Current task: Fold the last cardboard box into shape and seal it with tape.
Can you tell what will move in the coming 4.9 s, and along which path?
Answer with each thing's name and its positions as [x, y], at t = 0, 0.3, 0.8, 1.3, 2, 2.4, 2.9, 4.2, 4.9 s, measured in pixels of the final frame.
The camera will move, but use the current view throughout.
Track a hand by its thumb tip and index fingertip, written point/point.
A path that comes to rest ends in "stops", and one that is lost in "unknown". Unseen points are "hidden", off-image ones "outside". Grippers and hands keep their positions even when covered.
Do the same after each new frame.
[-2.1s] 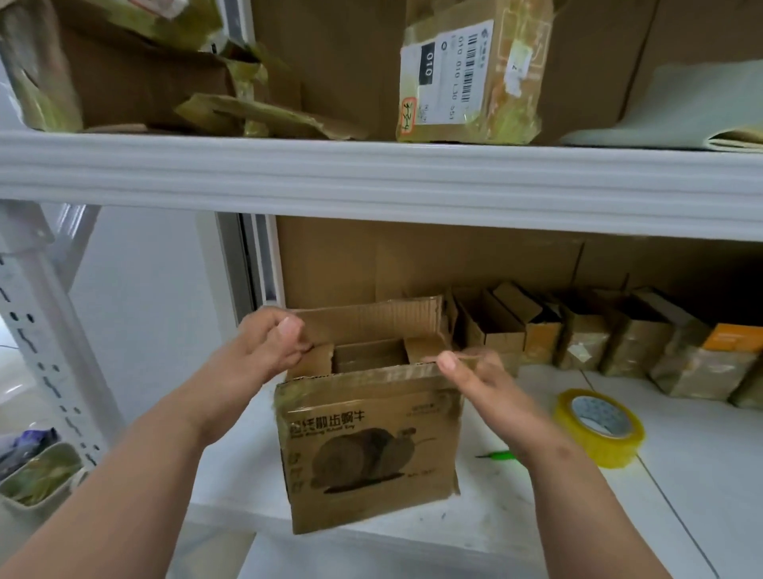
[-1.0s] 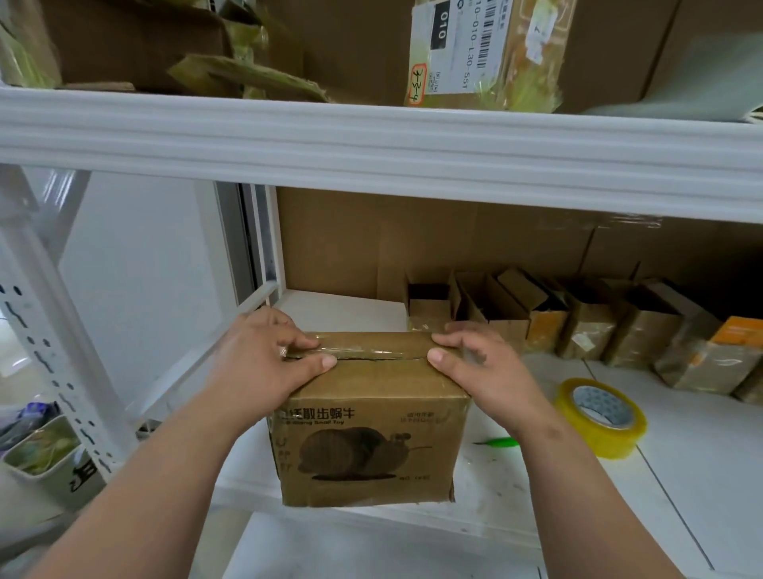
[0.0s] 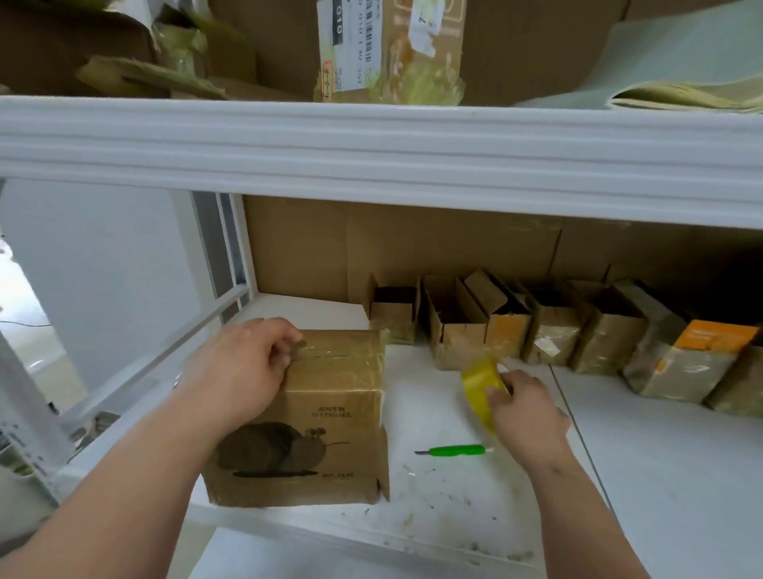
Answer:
cardboard box with snail print: [304, 420] [297, 421] [281, 428] [281, 428] [281, 428] [281, 428] [281, 420] [281, 375] [290, 352]
yellow tape roll: [484, 392] [392, 309] [253, 320] [268, 328] [405, 342] [446, 360] [429, 395] [352, 413] [321, 445]
left hand: [288, 345]/[308, 333] [301, 321]/[291, 301] [213, 303]/[223, 327] [202, 313]/[202, 342] [190, 317]/[182, 326] [183, 324]/[181, 330] [188, 357]/[188, 362] [312, 350]/[309, 316] [278, 337]/[268, 325]
right hand: [495, 387]/[493, 377] [405, 327]/[395, 304] [282, 313]/[267, 307] [267, 332]/[301, 326] [415, 300]/[431, 327] [418, 285]/[437, 313] [391, 326]/[410, 357] [373, 415]/[360, 395] [402, 432]/[398, 413]

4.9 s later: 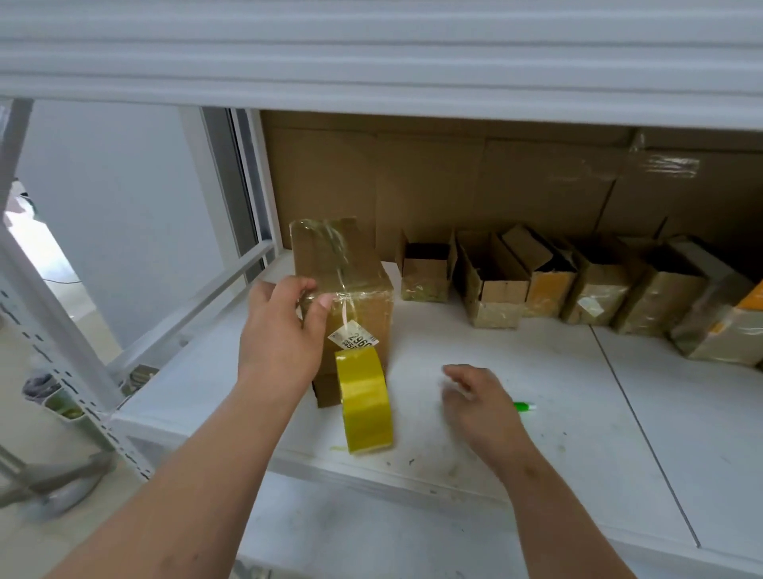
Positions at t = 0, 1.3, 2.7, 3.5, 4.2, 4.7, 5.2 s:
cardboard box with snail print: [342, 304] [348, 295] [355, 302] [355, 294] [337, 276] [320, 266] [321, 261]
yellow tape roll: [364, 399] [340, 405] [457, 338] [430, 310] [375, 348] [333, 346] [320, 341]
green utility knife: [521, 407] [421, 333] [463, 391] stops
left hand: [325, 290]/[312, 277] [337, 339]/[296, 266] [238, 273]/[242, 263] [283, 285]/[269, 283] [323, 280]/[260, 256] [274, 267]/[272, 249] [319, 296]/[277, 228]
right hand: [447, 389]/[441, 370] [425, 329]/[428, 344] [464, 300]/[439, 297] [408, 268]/[415, 281] [384, 327]/[368, 318] [342, 331]/[336, 323] [310, 342]/[312, 334]

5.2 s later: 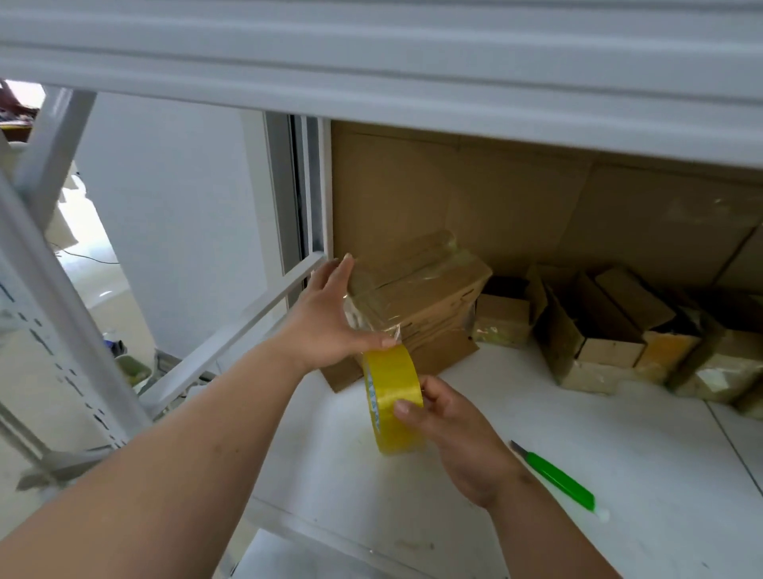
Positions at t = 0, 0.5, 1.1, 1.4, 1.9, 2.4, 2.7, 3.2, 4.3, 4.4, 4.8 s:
cardboard box with snail print: [411, 308] [420, 337] [436, 338] [440, 343] [463, 329] [463, 329] [463, 329] [463, 329] [463, 329] [463, 329] [450, 305]
yellow tape roll: [392, 398] [399, 439] [389, 450] [393, 448] [396, 447] [393, 448] [396, 453] [402, 466] [626, 390] [626, 387] [554, 410]
green utility knife: [558, 478] [558, 478] [558, 478] [528, 457] [472, 417] [405, 371] [387, 366] [428, 390] [562, 442] stops
left hand: [396, 343]/[350, 252] [387, 289]/[362, 236] [367, 291]/[346, 265] [361, 294]/[365, 323] [381, 356]/[360, 315] [369, 369]/[371, 378] [378, 368]/[384, 385] [375, 382]/[388, 392] [535, 290]/[549, 281] [553, 292]/[569, 294] [501, 317]/[520, 314]
right hand: [389, 408]/[385, 391] [405, 442]/[401, 441] [396, 446]/[398, 457] [511, 445]/[524, 421] [484, 391]/[475, 401] [393, 371]/[391, 359] [382, 362]/[384, 352] [434, 395]/[427, 392] [658, 392]/[614, 373] [645, 339]/[609, 317] [536, 343]/[531, 359]

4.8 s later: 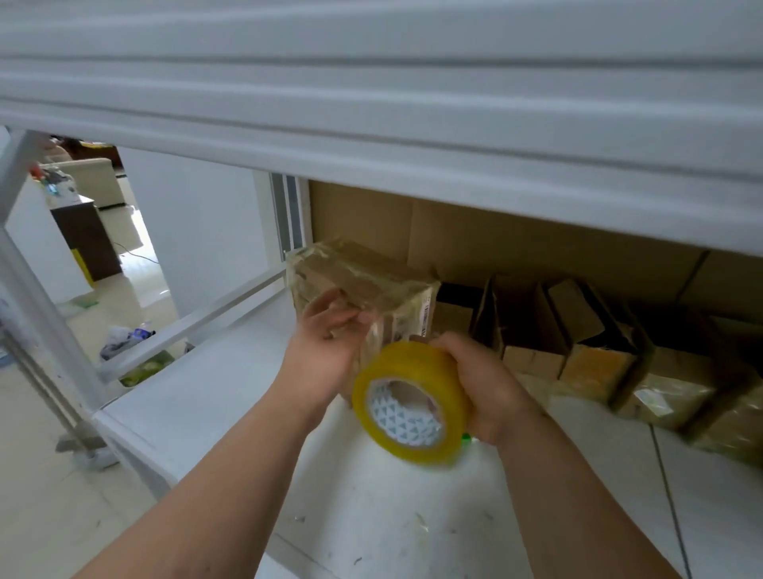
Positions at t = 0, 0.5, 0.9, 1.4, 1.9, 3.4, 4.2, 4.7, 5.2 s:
cardboard box with snail print: [364, 304] [356, 310] [356, 310] [356, 310] [356, 310] [323, 298] [301, 290] stops
yellow tape roll: [410, 402] [384, 358] [448, 352] [453, 319] [456, 298] [304, 387] stops
green utility knife: [466, 439] [466, 439] [466, 439] [466, 439] [466, 439] [466, 439] [436, 410] [419, 395] [304, 331]
left hand: [376, 313]/[386, 310] [334, 276]/[333, 269] [286, 263]/[280, 250] [325, 290]/[327, 278] [324, 317]/[324, 300] [325, 305]/[307, 264] [310, 337]/[295, 327] [304, 339]/[306, 335] [301, 335]/[305, 338]
right hand: [419, 341]/[407, 355] [422, 345]/[410, 338] [430, 314]/[431, 318] unknown

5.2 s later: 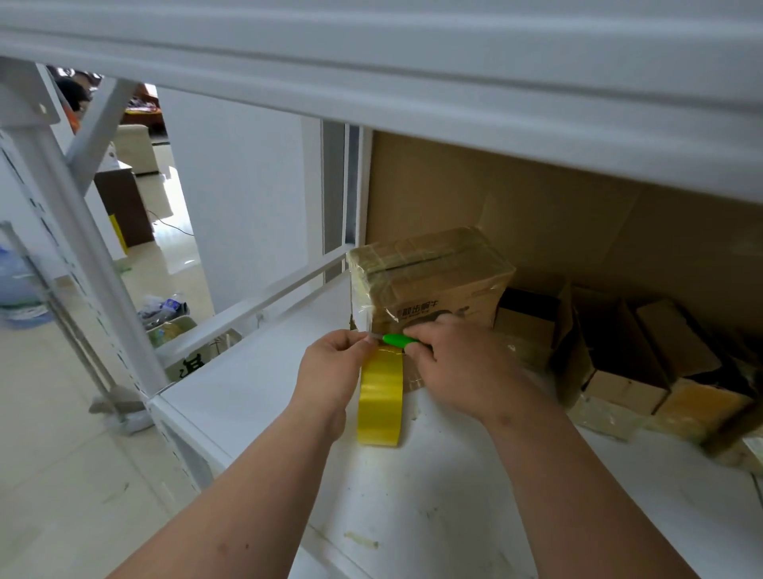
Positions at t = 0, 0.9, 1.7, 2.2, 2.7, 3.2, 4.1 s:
cardboard box with snail print: [429, 296] [429, 296] [428, 300] [419, 289] [412, 289] [365, 278] [320, 251]
yellow tape roll: [380, 398] [369, 399] [348, 410] [385, 416] [418, 489] stops
green utility knife: [398, 340] [462, 408] hidden hidden [519, 415] stops
left hand: [376, 337]/[380, 341] [374, 337]/[381, 347] [349, 345]/[350, 353] [370, 362]/[370, 364] [343, 313]/[327, 277] [368, 264]/[364, 241] [318, 233]/[335, 253]
right hand: [405, 335]/[395, 318] [478, 395]/[478, 396] [391, 312]/[399, 260] [417, 313]/[432, 275] [367, 289]/[420, 259] [385, 301]/[411, 283] [409, 332]/[427, 327]

